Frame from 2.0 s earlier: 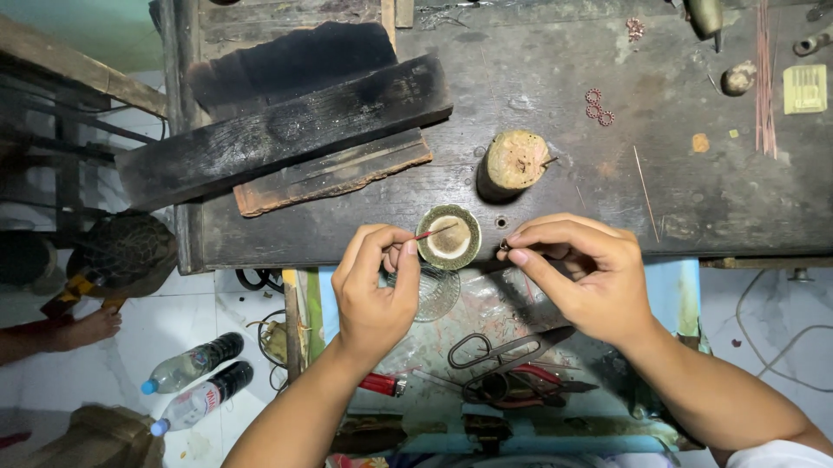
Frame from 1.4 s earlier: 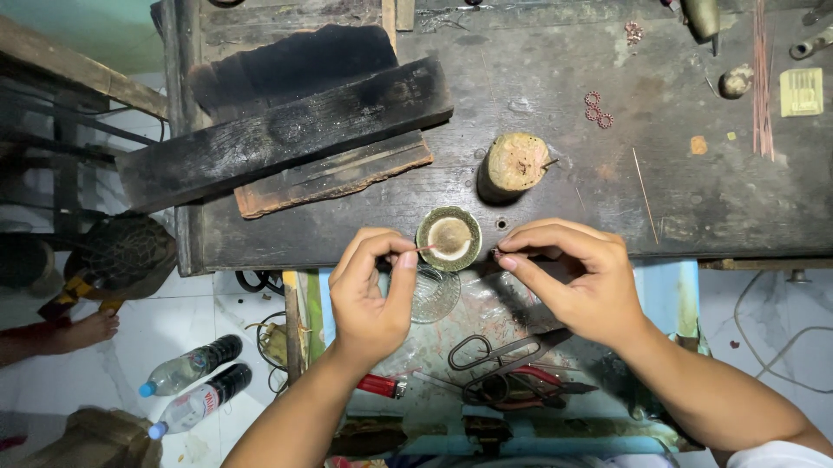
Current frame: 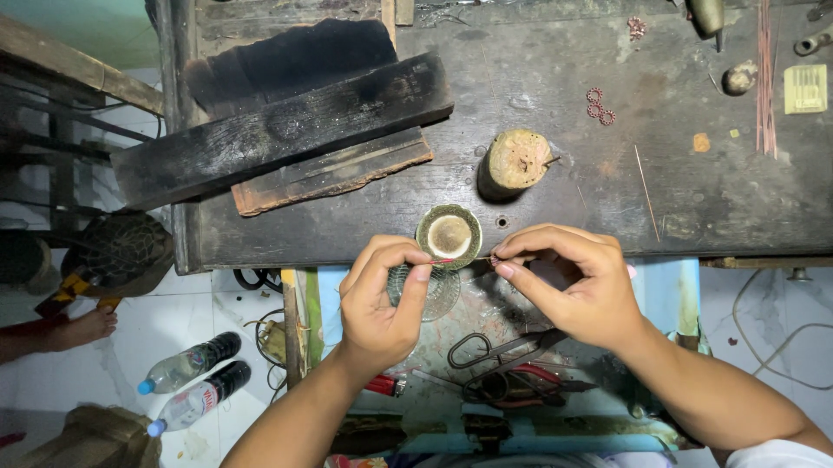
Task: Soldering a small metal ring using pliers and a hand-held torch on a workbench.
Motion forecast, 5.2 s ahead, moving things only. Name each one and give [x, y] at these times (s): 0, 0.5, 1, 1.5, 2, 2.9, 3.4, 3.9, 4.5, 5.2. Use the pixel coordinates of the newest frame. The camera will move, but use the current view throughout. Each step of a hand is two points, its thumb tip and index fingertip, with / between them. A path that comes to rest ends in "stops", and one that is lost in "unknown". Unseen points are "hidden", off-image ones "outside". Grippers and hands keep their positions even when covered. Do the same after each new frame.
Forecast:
thin red-handled applicator: [456, 260] [455, 259] [455, 261] [453, 263] [453, 265] [452, 262] [455, 265] [455, 264] [455, 265] [431, 264]

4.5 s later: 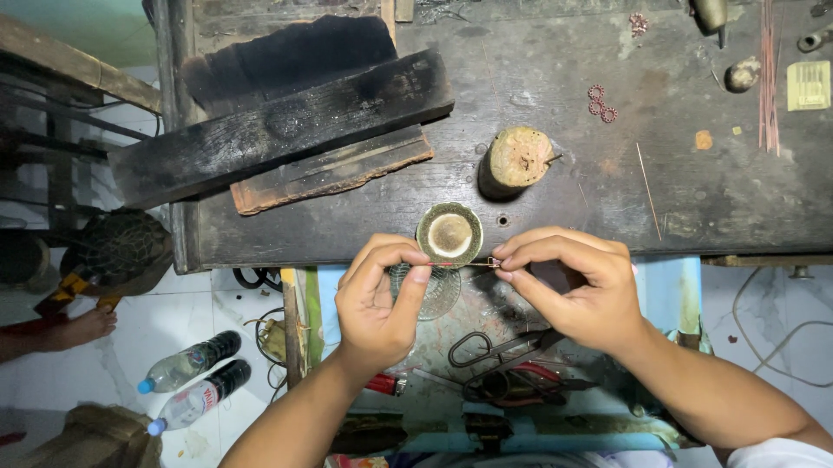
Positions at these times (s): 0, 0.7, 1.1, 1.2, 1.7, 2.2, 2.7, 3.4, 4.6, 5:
thin red-handled applicator: [456, 264] [432, 263] [442, 234] [435, 234] stops
small metal ring: [495, 263] [494, 263] [495, 267] [494, 274] [494, 293] hidden hidden hidden hidden hidden
left hand: [422, 262]/[423, 261] [411, 253]/[415, 254] [429, 266]/[429, 252] [461, 290]/[464, 274] [495, 311]/[497, 299] [427, 234]/[427, 222] [343, 107]/[338, 100] [364, 107]/[333, 99] [360, 106]/[348, 91] [364, 104]/[354, 95]
right hand: [499, 265]/[505, 270] [502, 263]/[507, 269] [501, 273]/[517, 266] [502, 282]/[520, 273] [510, 308]/[530, 274] [523, 302]/[528, 260] [493, 321]/[485, 285] [495, 319]/[486, 280] [491, 325]/[480, 285] [485, 338]/[471, 300]

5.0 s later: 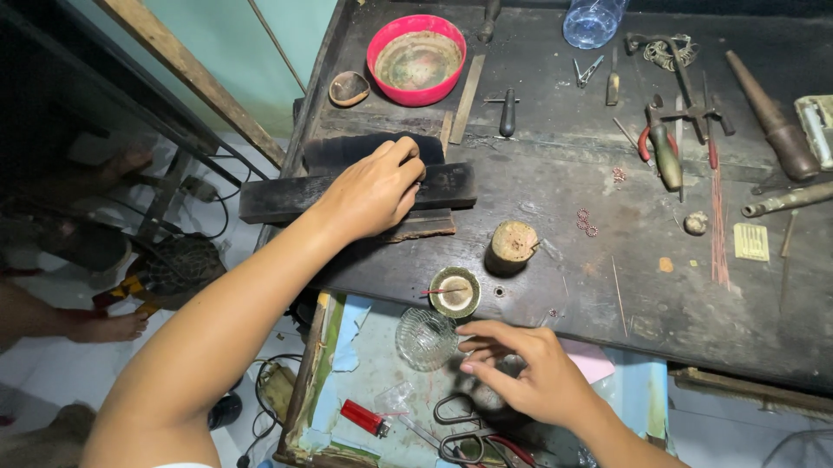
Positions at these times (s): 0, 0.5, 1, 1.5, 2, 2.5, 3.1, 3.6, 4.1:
light blue workbench drawer: [479, 393] [479, 393] [472, 395] [466, 359] [487, 368] stops
hand-held metal torch: hidden hidden hidden hidden [59, 249] [341, 322] [481, 355] [470, 358] [439, 350]
red lighter: [364, 417] [364, 417] [364, 417] [364, 417] [364, 417] [364, 417] [389, 341] [399, 284] [414, 269]
left hand: [416, 185]/[411, 178] [401, 188]/[405, 173] [139, 205]/[141, 197] [275, 205]/[282, 213] [118, 295]/[130, 284] [335, 357]/[359, 341] [386, 350]/[389, 340] [401, 281]/[425, 279] [413, 241]/[428, 279]
right hand: [464, 368]/[460, 336] [416, 445]/[433, 436] outside/[399, 466] [413, 402]/[422, 374] [332, 445]/[324, 389] [381, 408]/[354, 398] [471, 429]/[495, 363] [452, 438]/[482, 373] [420, 428]/[456, 355]

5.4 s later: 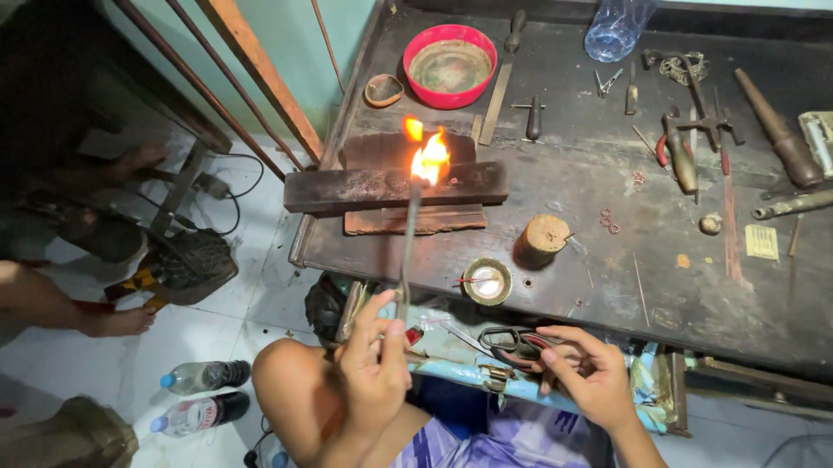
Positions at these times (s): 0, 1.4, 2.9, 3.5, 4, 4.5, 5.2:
left hand: [398, 325]/[394, 294] [395, 319]/[392, 289] [399, 326]/[396, 296] [388, 316]/[383, 284] [402, 320]/[398, 288] [382, 319]/[378, 287] [402, 329]/[400, 299]
right hand: [544, 355]/[537, 334] [501, 401]/[498, 366] [486, 406]/[479, 372] [571, 328]/[587, 344] [579, 319]/[595, 344] stops

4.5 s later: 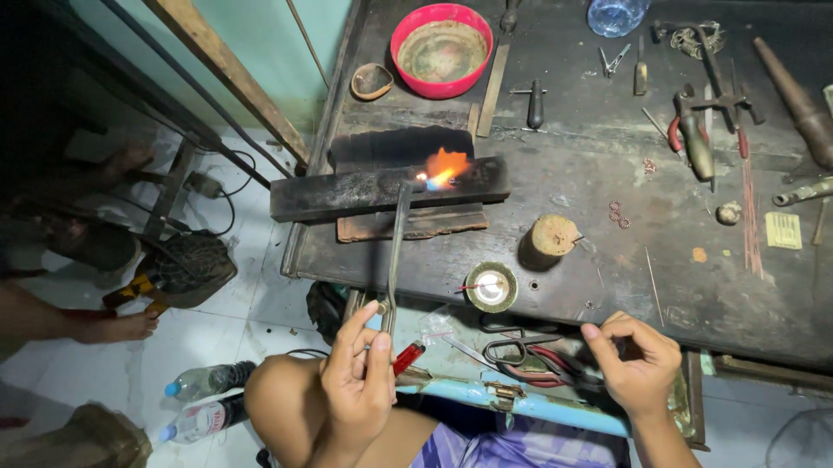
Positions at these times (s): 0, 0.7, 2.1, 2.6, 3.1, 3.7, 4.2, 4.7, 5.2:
hand-held metal torch: [392, 286] [417, 293] hidden hidden [388, 283] [410, 290] [387, 270] [432, 281] [406, 265]
left hand: [381, 340]/[374, 305] [402, 349]/[398, 317] unknown

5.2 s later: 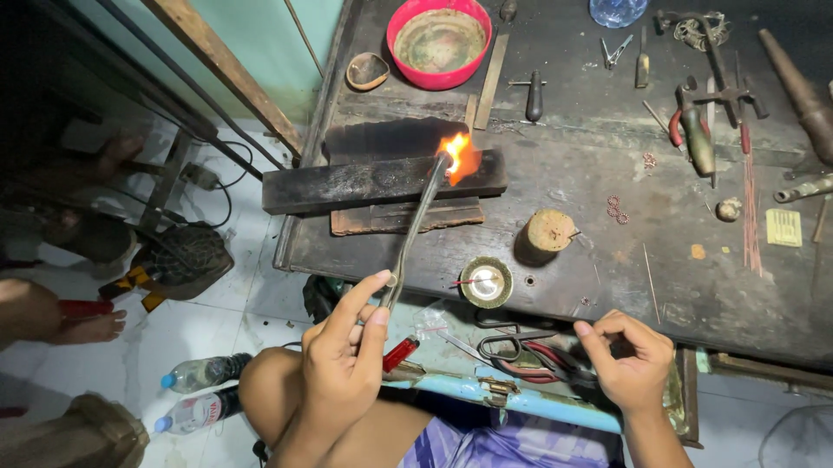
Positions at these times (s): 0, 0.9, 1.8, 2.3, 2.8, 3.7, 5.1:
hand-held metal torch: [400, 260] [387, 266] [398, 271] [383, 272] [381, 275] [391, 282] [372, 270]
left hand: [379, 314]/[383, 276] [373, 328]/[367, 293] [381, 334]/[375, 301] [371, 333]/[363, 300] [370, 335]/[362, 302] [379, 336]/[372, 306] [361, 326]/[353, 295]

